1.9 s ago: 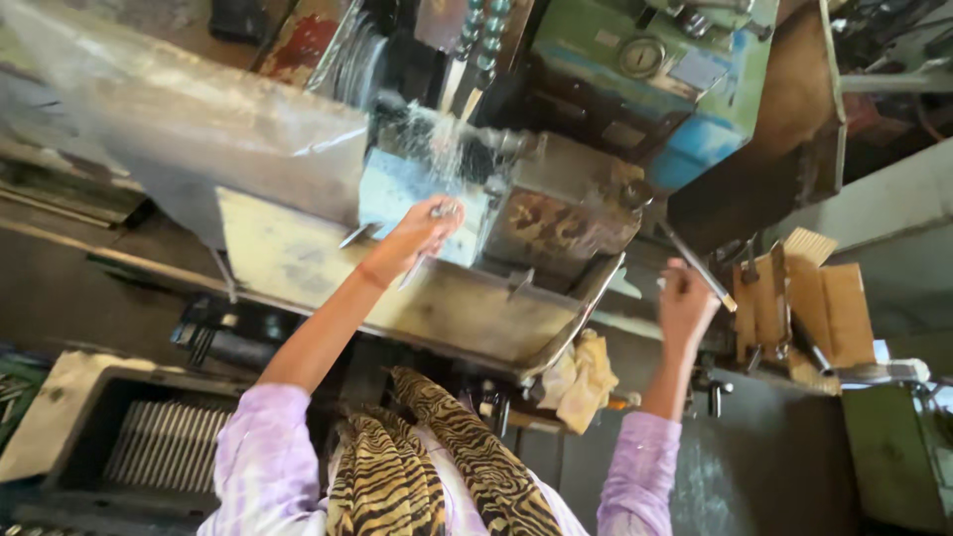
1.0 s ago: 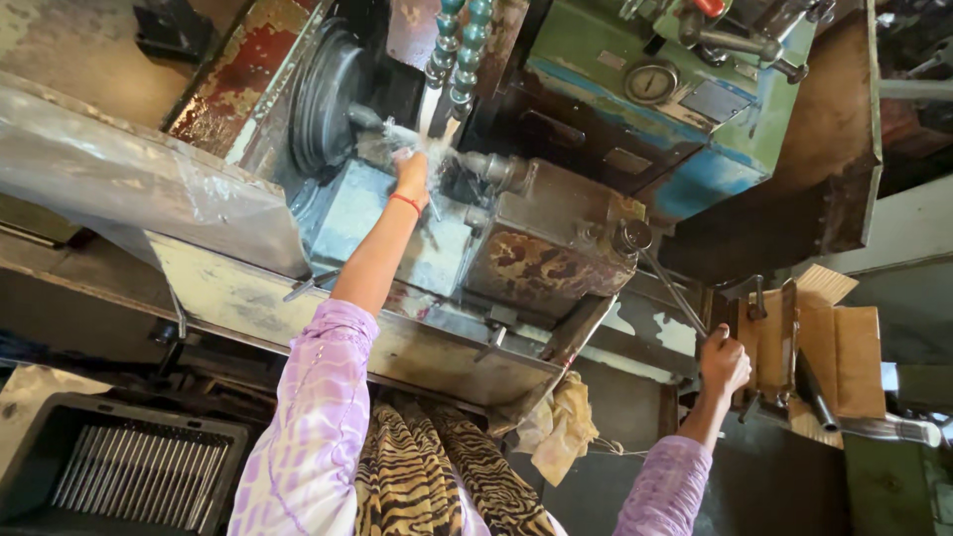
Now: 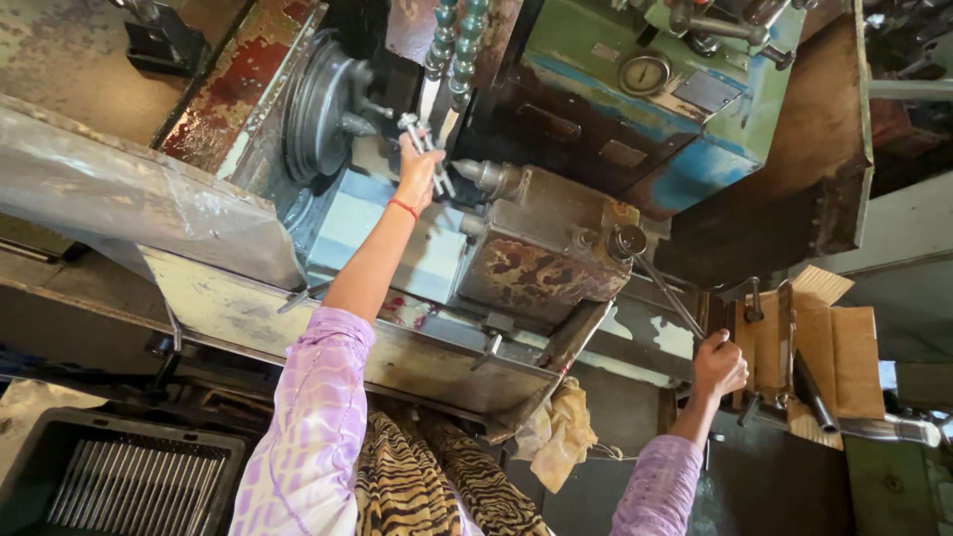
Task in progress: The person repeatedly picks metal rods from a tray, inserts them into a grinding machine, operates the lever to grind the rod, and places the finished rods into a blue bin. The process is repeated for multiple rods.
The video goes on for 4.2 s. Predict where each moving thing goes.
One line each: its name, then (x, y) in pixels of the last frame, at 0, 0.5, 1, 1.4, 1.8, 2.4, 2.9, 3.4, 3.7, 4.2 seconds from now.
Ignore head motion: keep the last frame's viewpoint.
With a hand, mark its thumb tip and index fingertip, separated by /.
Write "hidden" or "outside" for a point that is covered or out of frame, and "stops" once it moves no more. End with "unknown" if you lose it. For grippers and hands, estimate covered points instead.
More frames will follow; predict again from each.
steel rod: (435, 161) (432, 164) (417, 152) (419, 152) (416, 150) (418, 152) (412, 153) (412, 153) (412, 153) hidden
steel rod: (426, 164) (424, 169) (406, 157) (405, 156) (404, 156) (407, 160) (401, 309) (201, 491) outside (107, 528)
metal carrier clamp with screw: (411, 124) (399, 139) (385, 139) (382, 138) (384, 137) (382, 138) (357, 154) hidden hidden hidden
metal carrier clamp with screw: (408, 137) (392, 147) (372, 146) (369, 145) (369, 144) (364, 146) (370, 257) (187, 400) (99, 454) (115, 459)
long steel tailstock lever: (672, 298) (672, 297) (669, 305) (671, 307) (673, 310) stops
left hand: (446, 142)/(426, 118) (439, 148)/(410, 126) (422, 138)/(385, 120) (422, 137)/(383, 117) (419, 132)/(381, 116) (403, 123)/(380, 116) (399, 297)/(407, 250) (213, 461)/(224, 379) (128, 517)/(140, 432) (103, 466)/(139, 458)
right hand: (729, 319)/(720, 344) (728, 321)/(716, 345) (716, 332)/(710, 350) (719, 343)/(711, 354) (701, 355)/(709, 369) (682, 374)/(707, 371) (541, 458)/(550, 465) (540, 448)/(519, 447) (433, 423)/(416, 429) (342, 393)/(362, 397)

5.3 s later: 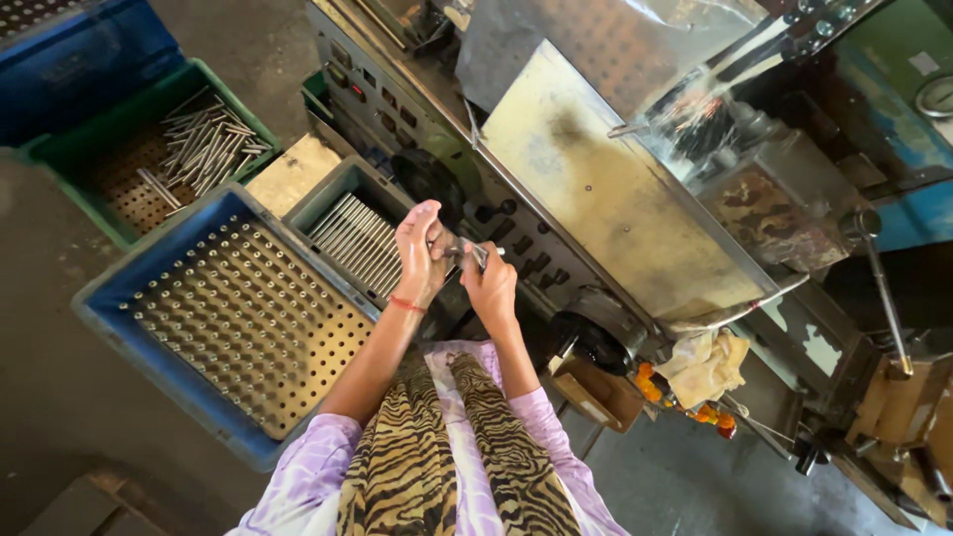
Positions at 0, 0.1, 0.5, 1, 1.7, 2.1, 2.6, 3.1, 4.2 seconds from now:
steel rod: (476, 250) (471, 253) (483, 265) (483, 262) (493, 271) (503, 274) (494, 273) stops
metal carrier clamp with screw: (442, 247) (443, 249) (446, 258) (439, 251) (454, 267) hidden hidden hidden hidden
small metal snap gauge: (475, 255) (474, 258) (481, 268) (483, 271) (492, 277) (498, 286) (500, 281) (507, 284) (524, 282)
left hand: (433, 209)/(439, 210) (442, 218)/(448, 219) (447, 218)/(449, 223) (427, 206)/(426, 229) (445, 218)/(442, 235) (471, 235)/(458, 239) (490, 242)/(472, 245) (497, 242)/(481, 243) (459, 217)/(442, 237)
right hand: (467, 249)/(471, 258) (467, 250)/(469, 261) (482, 256)/(478, 272) (483, 265)/(487, 267) (491, 270)/(493, 278) (498, 273)/(498, 281) (501, 266)/(499, 287) (519, 269)/(508, 289) (527, 271)/(526, 276)

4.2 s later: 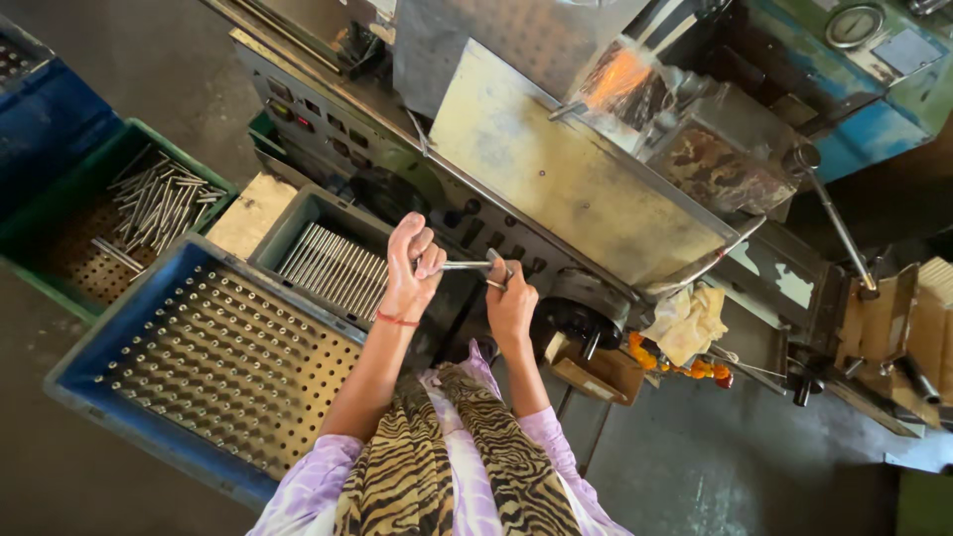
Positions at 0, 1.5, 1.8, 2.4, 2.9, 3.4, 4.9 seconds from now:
steel rod: (462, 265) (429, 193) (451, 212) (407, 227) (370, 250) (373, 257) hidden
metal carrier clamp with screw: hidden (384, 195) (449, 206) (411, 226) (376, 249) (379, 256) (470, 280)
small metal snap gauge: (496, 271) (635, 234) (706, 203) (691, 206) stops
left hand: (420, 220)/(407, 242) (403, 163)/(400, 173) (471, 206)/(452, 210) (432, 213)/(422, 237) (396, 233)/(384, 260) (393, 228)/(389, 254) (306, 345)/(290, 384)
right hand: (498, 261)/(498, 267) (641, 230)/(628, 238) (695, 203)/(704, 210) (456, 231)/(447, 244) (425, 241)/(417, 256) (409, 248)/(406, 245) (491, 285)/(492, 281)

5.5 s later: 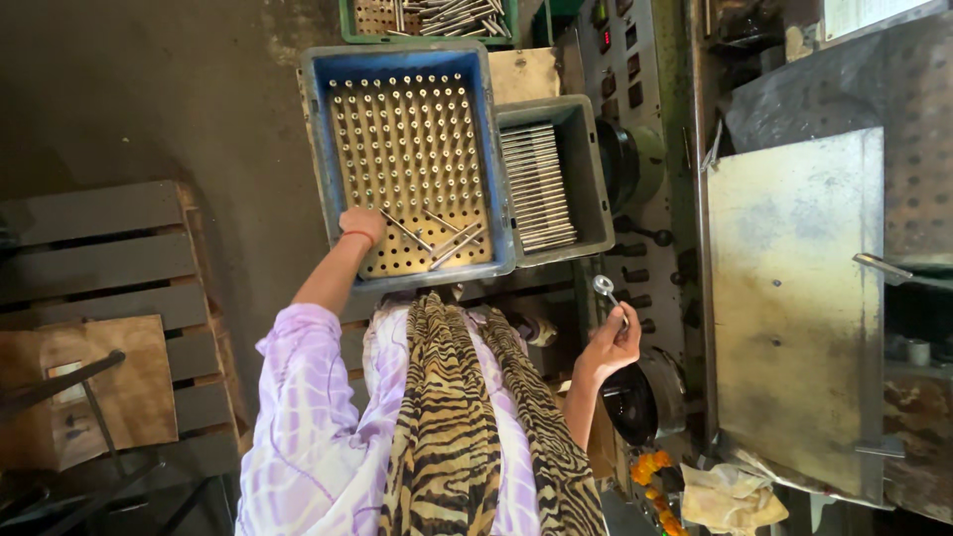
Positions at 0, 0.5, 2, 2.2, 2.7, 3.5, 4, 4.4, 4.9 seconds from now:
metal carrier clamp with screw: (605, 287) (596, 285) (591, 290) (588, 291) (585, 291) (585, 296) (586, 303) (595, 346) (601, 322)
left hand: (381, 213)/(377, 219) (395, 231)/(391, 228) (411, 231)/(409, 230) (402, 232)/(409, 229) (423, 233)/(421, 231) (377, 246)/(374, 250) (474, 188)/(465, 172) (474, 184)/(462, 184) (461, 211)/(443, 214)
right hand: (617, 308)/(619, 304) (610, 307)/(612, 301) (601, 310)/(607, 306) (598, 312)/(604, 307) (594, 311)/(600, 306) (593, 314)/(599, 309) (592, 324)/(599, 318) (598, 364)/(605, 361) (606, 341)/(613, 337)

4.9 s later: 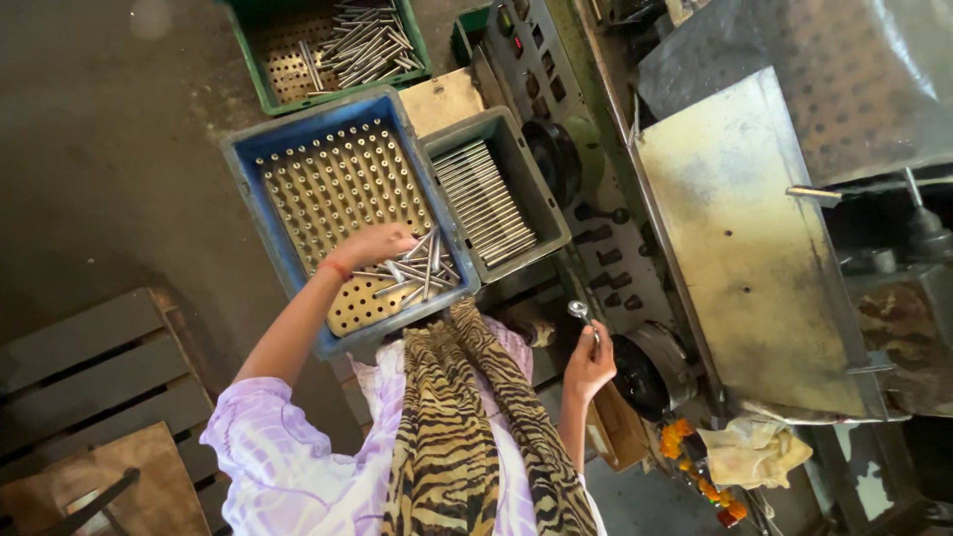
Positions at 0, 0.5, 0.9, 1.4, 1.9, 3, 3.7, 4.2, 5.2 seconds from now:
metal carrier clamp with screw: (579, 311) (567, 312) (570, 309) (568, 311) (565, 311) (553, 302) (565, 318) (561, 305) (556, 310)
left hand: (415, 243)/(401, 249) (392, 228)/(372, 235) (398, 236)/(373, 256) (369, 241)/(346, 244) (352, 239)/(345, 238) (412, 235)/(398, 233) (422, 229)/(401, 240) (365, 259)/(342, 261) (355, 248)/(335, 258)
right hand: (588, 328)/(594, 323) (578, 328)/(583, 322) (580, 327)/(586, 321) (577, 329)/(583, 322) (575, 328)/(581, 321) (563, 318)/(568, 311) (575, 335)/(580, 329) (573, 324)/(578, 317) (566, 324)/(571, 318)

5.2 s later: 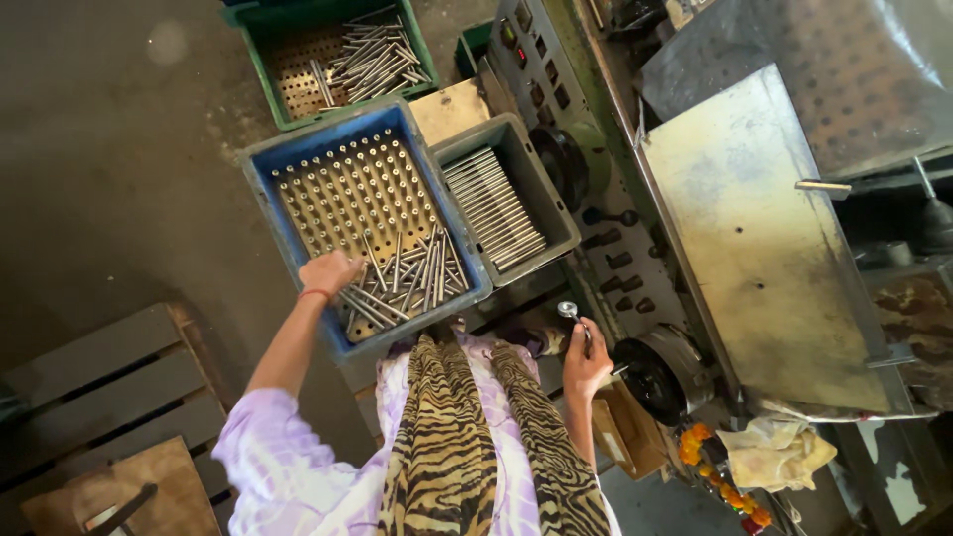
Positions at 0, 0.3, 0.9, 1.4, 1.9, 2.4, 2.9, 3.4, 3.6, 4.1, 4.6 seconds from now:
metal carrier clamp with screw: (569, 311) (565, 302) (566, 306) (569, 311) (566, 308) (570, 316) (576, 263) (567, 310) (585, 276) (626, 282) (670, 295)
steel rod: hidden hidden hidden hidden hidden (437, 228) (554, 265) (560, 310) (577, 278) (577, 298) (659, 294)
left hand: (368, 255)/(349, 265) (383, 258)/(375, 242) (375, 249)/(372, 257) (440, 229)/(432, 235) (438, 219)/(434, 225) (451, 217)/(440, 217) (565, 275)/(577, 249) (567, 326)/(579, 301) (597, 294)/(596, 277) (645, 301)/(640, 293) (691, 318)/(689, 299)
right hand: (579, 325)/(584, 319) (575, 320)/(579, 313) (575, 322)/(580, 315) (579, 325)/(585, 319) (576, 323)/(582, 316) (581, 331)/(588, 325) (602, 292)/(599, 283) (597, 305)/(581, 314) (629, 302)/(601, 313) (642, 311)/(644, 315) (687, 339)/(683, 330)

